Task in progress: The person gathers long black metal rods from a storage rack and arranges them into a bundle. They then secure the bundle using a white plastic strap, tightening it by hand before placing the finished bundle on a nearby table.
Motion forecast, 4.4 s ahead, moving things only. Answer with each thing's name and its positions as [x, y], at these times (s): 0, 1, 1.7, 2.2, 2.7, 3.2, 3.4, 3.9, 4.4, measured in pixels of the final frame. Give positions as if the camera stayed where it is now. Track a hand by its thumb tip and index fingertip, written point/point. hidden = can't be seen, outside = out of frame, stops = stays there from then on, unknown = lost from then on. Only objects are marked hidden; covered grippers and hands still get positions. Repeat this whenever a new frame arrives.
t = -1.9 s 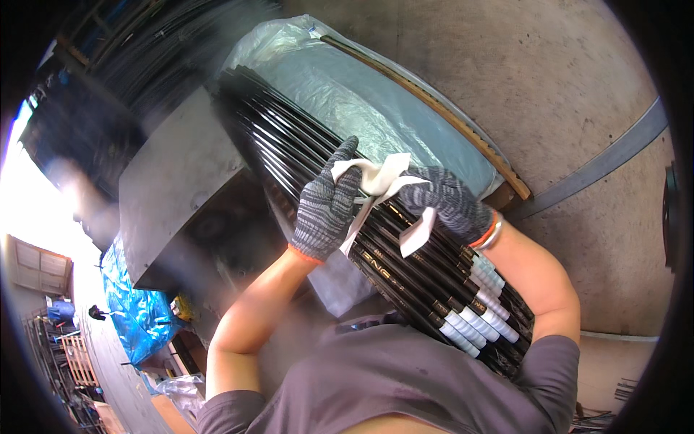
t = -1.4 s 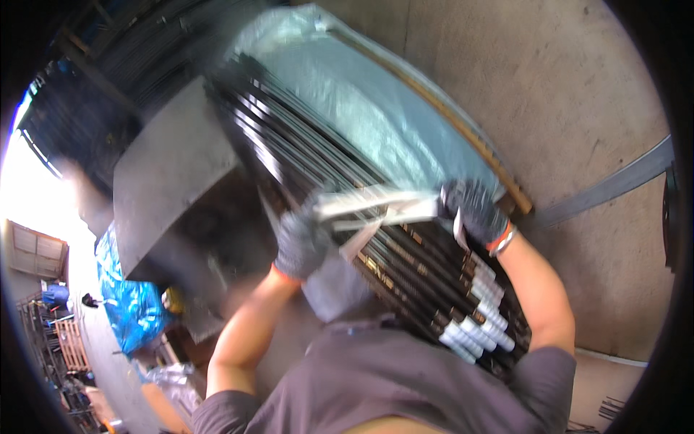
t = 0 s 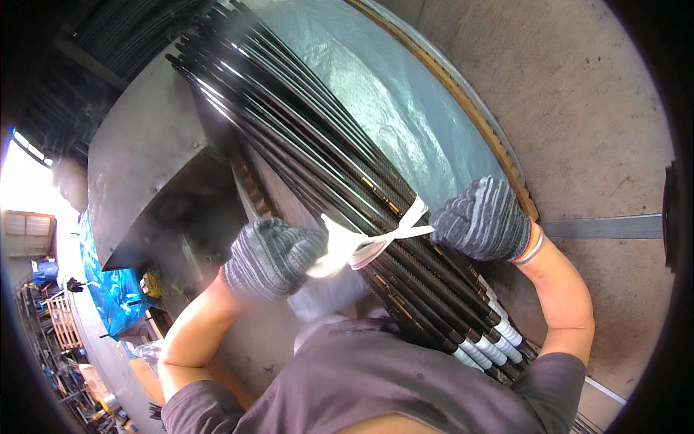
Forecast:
white strap: [369, 241] [342, 295] [356, 297] [382, 254] [379, 233] [369, 242] [373, 238] [386, 236] [387, 229]
left hand: [307, 261]/[316, 246] [295, 350]/[328, 328] [368, 240]/[375, 215] [369, 250]/[368, 243] [372, 247]/[368, 241] [379, 246]/[368, 222] [384, 244]/[385, 228] [392, 248]/[391, 243] [359, 248]/[356, 231]
right hand: [446, 228]/[453, 224] [417, 231]/[390, 242] [368, 290]/[357, 280] [377, 364]/[361, 353] [517, 117]/[540, 46] [376, 253]/[379, 233] [383, 248]/[388, 231] [398, 255]/[411, 233] [442, 233]/[441, 219]

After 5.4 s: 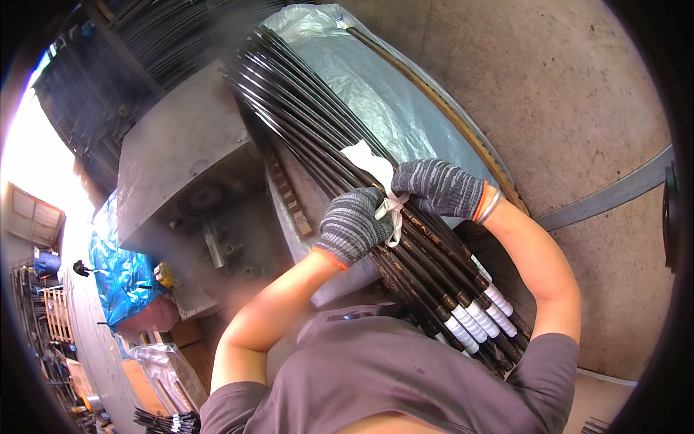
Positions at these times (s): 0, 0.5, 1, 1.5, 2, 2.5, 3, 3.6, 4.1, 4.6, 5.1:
bundle of black rods: [377, 197] [377, 197] [378, 189] [358, 203] [334, 288] [239, 383] hidden hidden [116, 427] [125, 403] [150, 402]
white strap: [391, 203] [392, 210] [401, 210] [380, 232] [328, 354] [297, 433] hidden outside [120, 417] [129, 395] [149, 398]
left hand: [393, 219]/[382, 209] [378, 228]/[369, 213] [365, 242]/[379, 249] [359, 264]/[383, 230] [346, 357]/[363, 335] outside/[300, 394] unknown
right hand: [409, 199]/[398, 193] [422, 202]/[413, 187] [452, 219]/[438, 226] [454, 248]/[439, 251] [439, 333]/[427, 324] [399, 360]/[390, 348] outside unknown

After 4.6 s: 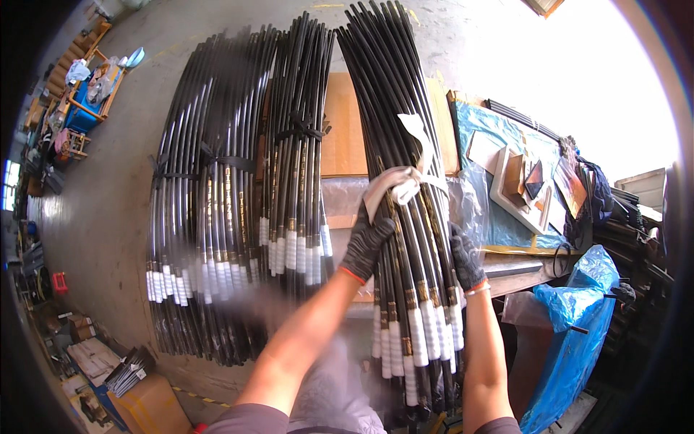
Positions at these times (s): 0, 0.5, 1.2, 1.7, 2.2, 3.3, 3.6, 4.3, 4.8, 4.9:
bundle of black rods: [407, 179] [359, 162] [378, 152] [368, 135] [368, 135] [368, 135] [368, 135] [368, 135] [368, 135] hidden
white strap: [412, 179] [359, 147] [384, 159] [381, 154] [381, 154] [381, 154] [381, 154] hidden hidden hidden
left hand: [391, 220]/[387, 187] [350, 173]/[339, 154] [384, 293]/[365, 252] [366, 326]/[341, 300] outside [233, 430]/[231, 428] [205, 421]/[211, 422] [115, 339]/[121, 343] [83, 282]/[87, 286] [80, 278]/[85, 283]
right hand: [446, 237]/[442, 222] [388, 189]/[391, 186] [380, 233]/[409, 207] [424, 356]/[428, 349] [455, 340]/[454, 343] [314, 319]/[316, 313] [162, 291]/[166, 282] [134, 261]/[140, 256] [108, 210]/[114, 208] [89, 180]/[95, 181]

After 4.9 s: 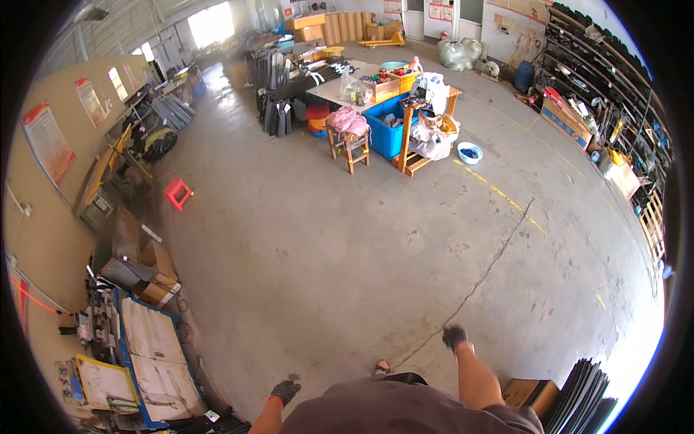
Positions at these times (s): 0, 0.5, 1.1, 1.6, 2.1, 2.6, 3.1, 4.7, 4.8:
left hand: [300, 388]/[294, 387] [286, 333]/[284, 339] [287, 209]/[282, 213] [272, 227]/[273, 230] [249, 165]/[248, 168] [262, 147]/[260, 147] [255, 140]/[253, 144] [273, 98]/[262, 97] [274, 97]/[264, 96]
right hand: [440, 330]/[442, 335] [414, 266]/[418, 273] [403, 240]/[403, 247] [342, 122]/[342, 127] [358, 161]/[361, 165] [338, 137]/[337, 141] [319, 99]/[319, 101] stops

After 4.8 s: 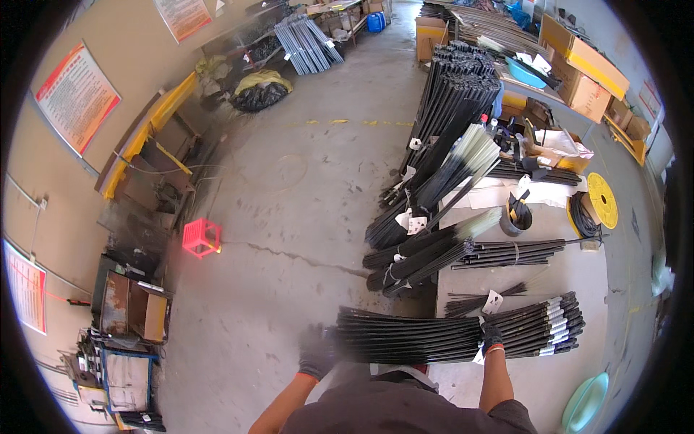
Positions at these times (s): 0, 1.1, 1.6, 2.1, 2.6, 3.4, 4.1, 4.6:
bundle of black rods: [455, 337] [394, 370] [290, 413] [206, 425] [154, 424] outside outside hidden
left hand: [344, 356]/[332, 326] [301, 361]/[309, 337] [231, 397]/[228, 383] [199, 433]/[189, 424] outside outside outside unknown
right hand: [480, 331]/[484, 325] [436, 372]/[437, 368] [347, 398]/[350, 395] [238, 405]/[240, 403] [168, 409]/[170, 410] outside outside outside

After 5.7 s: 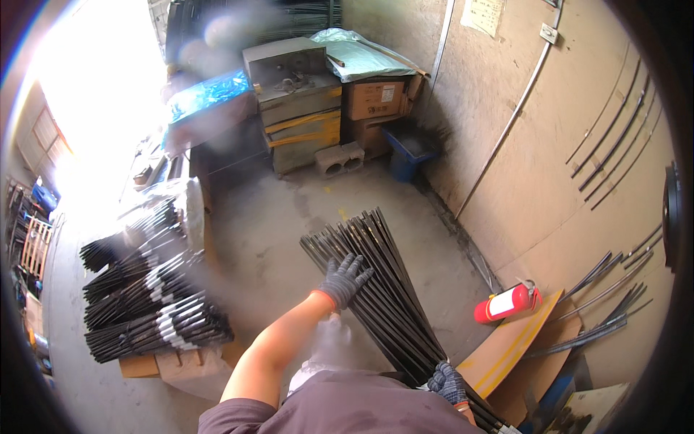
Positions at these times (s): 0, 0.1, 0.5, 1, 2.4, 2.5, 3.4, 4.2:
bundle of black rods: [412, 342] [417, 319] [433, 246] [459, 172] [433, 128] [433, 126] [444, 109] [435, 99]
right hand: [440, 364]/[446, 374] [443, 343]/[450, 352] [458, 273]/[461, 281] [473, 178]/[476, 182] [435, 118]/[439, 115] [435, 114]/[439, 111] [430, 96]/[433, 96] [404, 96]/[409, 98]

